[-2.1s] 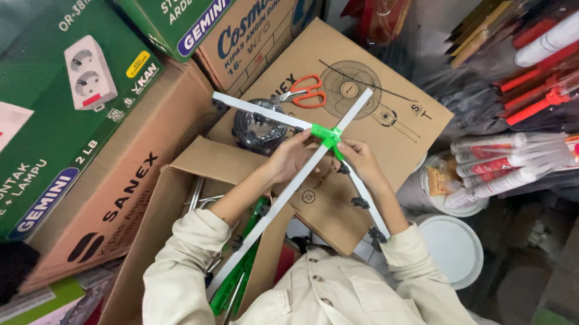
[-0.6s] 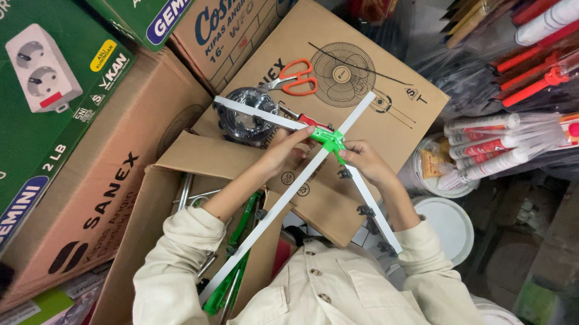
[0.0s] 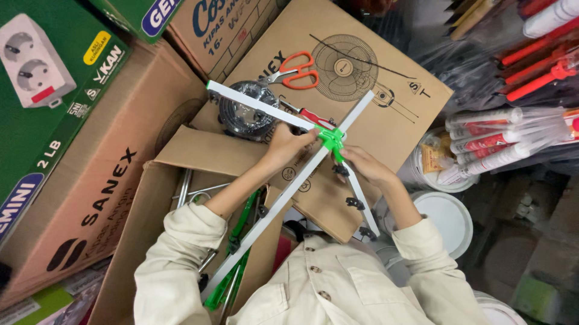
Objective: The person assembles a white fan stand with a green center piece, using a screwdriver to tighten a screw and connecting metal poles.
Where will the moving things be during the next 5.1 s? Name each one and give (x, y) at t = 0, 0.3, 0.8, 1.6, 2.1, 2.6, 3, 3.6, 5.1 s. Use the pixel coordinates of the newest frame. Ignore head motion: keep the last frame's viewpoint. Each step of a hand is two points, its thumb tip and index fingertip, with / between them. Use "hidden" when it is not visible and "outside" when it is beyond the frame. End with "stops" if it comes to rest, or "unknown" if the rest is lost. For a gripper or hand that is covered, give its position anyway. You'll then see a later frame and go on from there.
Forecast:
right hand: (341, 152)/(332, 156) (343, 158)/(330, 156) (343, 153)/(337, 162) (345, 155)/(336, 168) (344, 152)/(335, 167) (343, 156)/(335, 163) (359, 125)/(343, 132) (341, 136)/(333, 134) (340, 150)/(328, 156)

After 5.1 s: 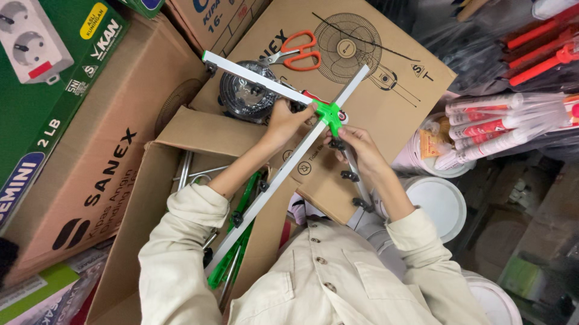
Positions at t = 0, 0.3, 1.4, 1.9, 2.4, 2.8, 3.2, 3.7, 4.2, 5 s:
white metal pole frame with green center piece: (328, 115) (330, 115) (327, 116) (331, 112) (329, 114) (318, 126) (296, 140) (260, 161) (258, 166) (250, 191)
left hand: (315, 106)/(311, 106) (316, 107)/(312, 107) (312, 156)/(295, 120) (274, 164)/(268, 161) (252, 208)/(259, 215) (244, 236)/(253, 241) (212, 258)/(228, 253) (187, 303)/(205, 277) (180, 295)/(196, 266) (147, 294)/(160, 268)
right hand: (342, 129)/(330, 135) (343, 129)/(331, 135) (341, 129)/(336, 134) (345, 129)/(338, 130) (349, 127)/(341, 128) (334, 160)/(345, 136) (260, 206)/(258, 186) (225, 262)/(223, 257) (205, 291)/(201, 281) (216, 307)/(214, 306)

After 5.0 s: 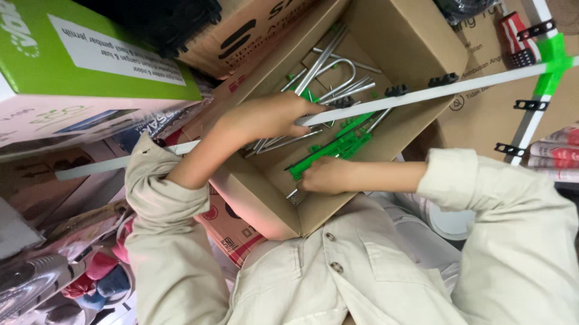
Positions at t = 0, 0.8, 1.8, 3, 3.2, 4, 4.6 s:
white metal pole frame with green center piece: (554, 63) (551, 69) (549, 61) (568, 54) (570, 52) (577, 54) (536, 62)
left hand: (302, 135)/(324, 116) (301, 140)/(326, 116) (299, 138)/(319, 114) (303, 118)/(318, 99) (313, 117)/(318, 99) (488, 88)/(481, 68) (527, 66)/(512, 80)
right hand: (317, 188)/(311, 187) (313, 190)/(314, 188) (348, 150)/(350, 148) (528, 129)/(536, 128) (526, 106)/(532, 104) (534, 102)/(539, 97) (551, 80)/(557, 77)

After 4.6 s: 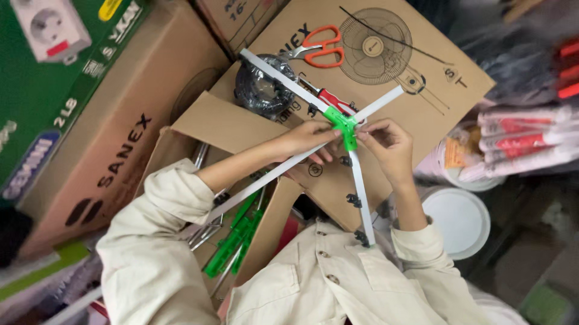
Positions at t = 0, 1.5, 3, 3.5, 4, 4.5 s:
left hand: (337, 133)/(341, 139) (342, 130)/(345, 125) (341, 132)/(346, 126) (341, 132)/(347, 124) (335, 139)/(339, 127) (287, 177)/(292, 154)
right hand: (361, 136)/(365, 131) (363, 127)/(360, 117) (361, 126)/(360, 118) (374, 117)/(377, 102) (373, 106)/(382, 90) (369, 129)/(385, 101)

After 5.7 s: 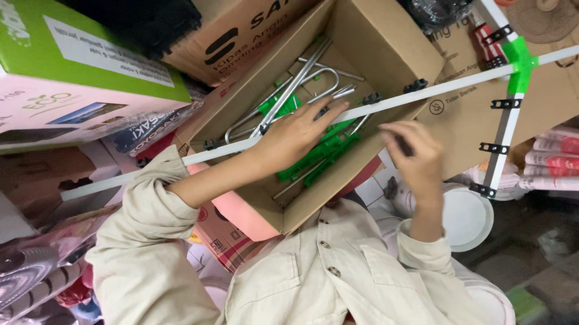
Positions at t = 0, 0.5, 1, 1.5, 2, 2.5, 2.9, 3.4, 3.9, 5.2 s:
white metal pole frame with green center piece: (522, 64) (562, 44) (529, 56) (537, 45) outside outside outside outside outside (529, 22)
left hand: (319, 134)/(344, 103) (419, 116)/(452, 78) (499, 79)/(508, 48) (509, 63)/(521, 42) (555, 50)/(572, 19) outside outside outside (561, 11)/outside (529, 23)/(513, 36)
right hand: (385, 138)/(388, 127) (503, 128)/(512, 117) (540, 71)/(555, 40) (551, 48)/(559, 28) outside outside outside outside outside (543, 31)/(550, 5)

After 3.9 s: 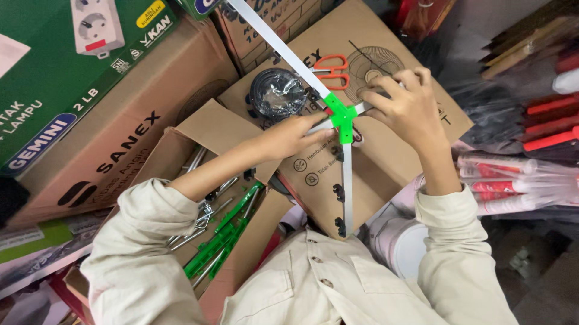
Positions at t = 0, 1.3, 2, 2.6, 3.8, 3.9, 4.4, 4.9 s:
white metal pole frame with green center piece: (343, 116) (333, 128) (338, 124) (336, 140) (237, 211) (234, 212) (225, 215) (230, 211)
left hand: (331, 135)/(336, 117) (330, 131)/(331, 135) (329, 133)/(338, 134) (280, 189)/(286, 163) (170, 271)/(162, 239) (168, 275)/(159, 240) (158, 278)/(149, 249) (161, 274)/(153, 244)
right hand: (369, 111)/(368, 97) (348, 131)/(340, 116) (351, 132)/(345, 117) (341, 220)/(338, 200) (232, 290)/(236, 290) (233, 290)/(241, 287) (232, 292)/(238, 290) (214, 291)/(220, 288)

